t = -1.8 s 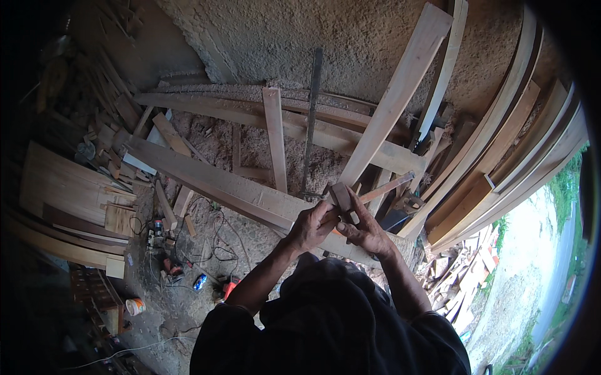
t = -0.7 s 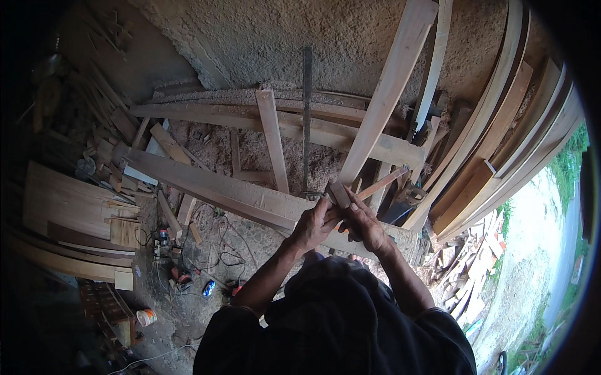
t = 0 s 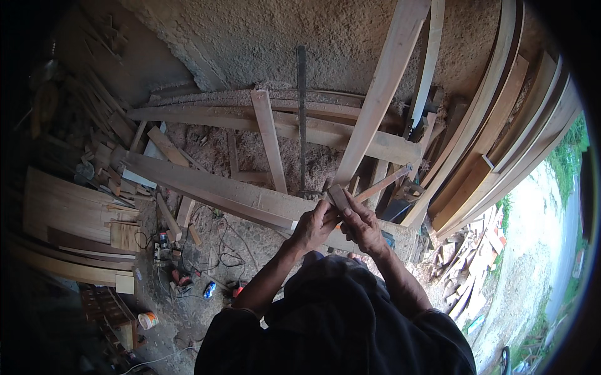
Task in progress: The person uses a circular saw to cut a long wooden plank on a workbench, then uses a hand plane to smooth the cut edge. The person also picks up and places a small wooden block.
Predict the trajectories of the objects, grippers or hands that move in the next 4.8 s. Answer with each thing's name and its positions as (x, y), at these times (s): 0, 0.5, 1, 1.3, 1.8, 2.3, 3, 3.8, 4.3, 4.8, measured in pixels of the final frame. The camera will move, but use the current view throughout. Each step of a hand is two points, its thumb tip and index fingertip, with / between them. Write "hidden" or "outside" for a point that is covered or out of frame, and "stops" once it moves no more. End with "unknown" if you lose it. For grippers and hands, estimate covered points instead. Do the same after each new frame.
wooden marking gauge: (342, 202) (416, 224) (444, 255) (453, 244) (453, 189) (430, 143) (439, 114) (468, 119) (471, 147) (476, 123)
wide wooden plank with notched end: (380, 94) (380, 94) (380, 94) (380, 94) (382, 87) (369, 75) (406, 91) (406, 93) (410, 110) (408, 98)
left hand: (337, 218)/(332, 209) (318, 228)/(314, 209) (331, 207)/(329, 193) (362, 130)/(355, 114) (388, 66)/(379, 55) (372, 70)/(361, 65) (411, 117)/(396, 74) (419, 128)/(398, 92) (423, 133)/(414, 104) (413, 123)/(399, 89)
right hand: (347, 210)/(342, 193) (422, 231)/(416, 218) (423, 269)/(437, 249) (440, 250)/(458, 240) (438, 204)/(460, 187) (421, 181)/(440, 137) (434, 128)/(432, 101) (465, 135)/(447, 108) (475, 139)/(471, 121) (456, 133)/(467, 122)

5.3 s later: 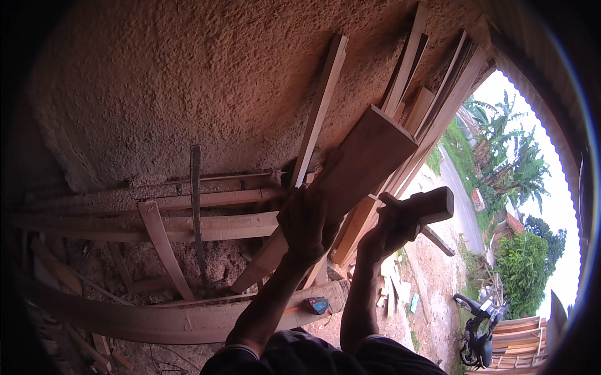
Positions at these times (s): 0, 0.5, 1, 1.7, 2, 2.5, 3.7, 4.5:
wooden marking gauge: (418, 211) (384, 213) (388, 220) (385, 220) (410, 209) (411, 213) (390, 226) (390, 231)
wide wooden plank with notched end: (324, 197) (341, 210) (343, 214) (339, 213) (323, 198) (334, 203) (346, 216) (342, 224)
left hand: (336, 218)/(322, 192) (345, 233)/(334, 206) (346, 237)/(338, 217) (342, 237)/(333, 215) (335, 224)/(316, 199) (340, 231)/(327, 206) (347, 245)/(338, 221) (344, 251)/(335, 230)
right hand: (392, 210)/(400, 200) (369, 214)/(368, 194) (375, 216)/(374, 200) (372, 215)/(377, 199) (392, 218)/(399, 202) (390, 214)/(389, 209) (385, 225)/(380, 203) (374, 228)/(377, 212)

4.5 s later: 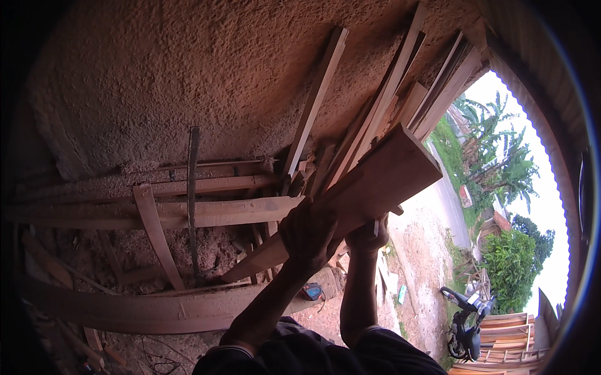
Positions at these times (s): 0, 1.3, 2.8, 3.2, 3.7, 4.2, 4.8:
wooden marking gauge: (385, 216) (392, 223) (365, 257) (344, 290) (365, 285) (365, 276) (322, 253)
wide wooden plank with notched end: (340, 206) (345, 213) (219, 181) (212, 191) (216, 187) (243, 162) (258, 177)
left hand: (341, 232)/(334, 211) (346, 237)/(342, 216) (258, 177)/(224, 151) (245, 170)/(205, 146) (249, 163)/(216, 140) (279, 125)/(259, 93) (295, 264)/(290, 257)
right hand: (369, 212)/(371, 197) (368, 212)/(382, 198) (369, 259)/(362, 263) (352, 289)/(342, 294) (366, 284)/(356, 286) (368, 277)/(357, 279) (330, 261)/(319, 252)

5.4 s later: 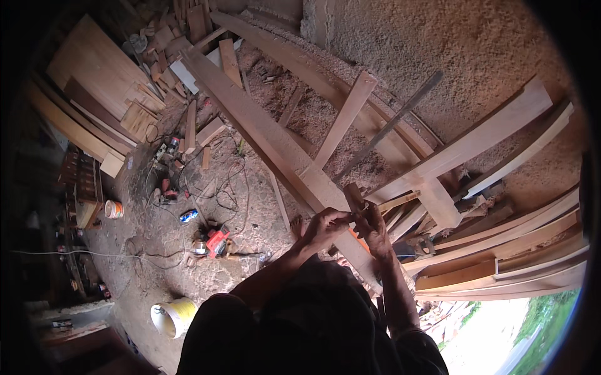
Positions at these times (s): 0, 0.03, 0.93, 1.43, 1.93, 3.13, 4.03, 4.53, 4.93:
wooden marking gauge: (358, 204) (355, 198) (328, 192) (316, 180) (307, 171) (287, 145) (258, 114) (274, 131) (237, 93)
long narrow wooden strip: (254, 136) (254, 136) (265, 147) (267, 150) (265, 148) (262, 138) (252, 128) (244, 120) (233, 110)
left hand: (345, 221)/(348, 212) (339, 218)/(340, 207) (338, 202)/(311, 190) (338, 202)/(312, 188) (336, 202)/(312, 188) (342, 215)/(320, 202) (317, 195)/(333, 204) (303, 162)/(301, 171) (301, 162)/(278, 158)
right hand: (358, 218)/(365, 202) (353, 214)/(361, 197) (324, 208)/(329, 190) (314, 197)/(319, 181) (304, 186)/(310, 170) (283, 160)/(290, 151) (253, 127)/(261, 117) (268, 143)/(277, 136) (231, 104)/(239, 94)

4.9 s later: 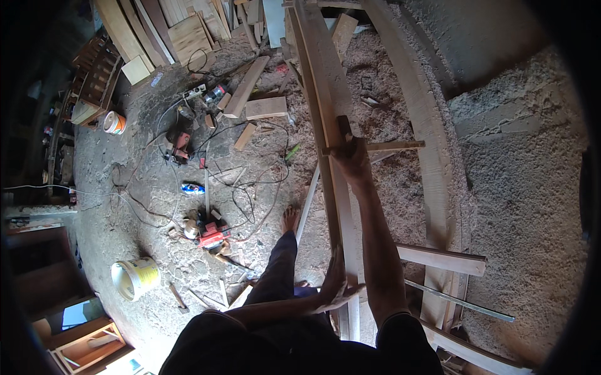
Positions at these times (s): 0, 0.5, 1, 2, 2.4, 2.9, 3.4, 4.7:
wooden marking gauge: (347, 139) (353, 160) (333, 79) (323, 52) (327, 60) (308, 15) (352, 64) outside
long narrow wooden strip: (336, 183) (335, 154) (331, 138) (323, 109) (324, 97) (319, 104) (317, 93) (463, 212)
left hand: (362, 282)/(341, 252) (359, 203)/(335, 171) (356, 210)/(334, 186) (339, 153)/(318, 125) (333, 90)/(311, 74) (330, 125)/(312, 109) (333, 95)/(309, 80) (465, 251)/(483, 249)
right hand: (332, 152)/(348, 140) (337, 169)/(353, 157) (320, 87)/(335, 80) (311, 57)/(324, 55) (315, 67)/(329, 62) (299, 18)/(309, 16) (336, 66)/(350, 61) outside/(389, 371)

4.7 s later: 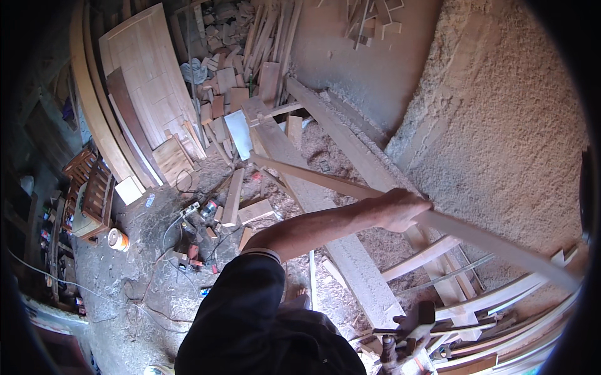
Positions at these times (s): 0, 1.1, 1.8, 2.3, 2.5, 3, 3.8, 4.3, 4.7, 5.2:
wooden marking gauge: (418, 323) (451, 332) (442, 362) outside outside (466, 359) (481, 323) stops
long narrow wooden strip: (399, 204) (326, 239) (327, 259) (316, 247) (316, 245) (322, 250) (320, 245) (328, 258) (334, 260) (339, 263)
orange pencil: hidden hidden (412, 360) (412, 360) (412, 360) (412, 360) (412, 360) (405, 356) (422, 340) (405, 330)
left hand: (413, 221)/(423, 214) (320, 234)/(326, 216) (343, 265)/(327, 254) (332, 252)/(325, 252) (332, 251)/(324, 251) (337, 256)/(323, 252) (334, 261)/(318, 253) (343, 265)/(328, 259) (350, 267)/(335, 262) (356, 270)/(336, 259)
right hand: (386, 331)/(420, 310) (429, 340)/(451, 334) (432, 369)/(435, 366) outside outside (454, 371)/(458, 367) (475, 325)/(483, 316) (406, 364)/(409, 357) (412, 340)/(416, 339) (406, 334)/(405, 330)

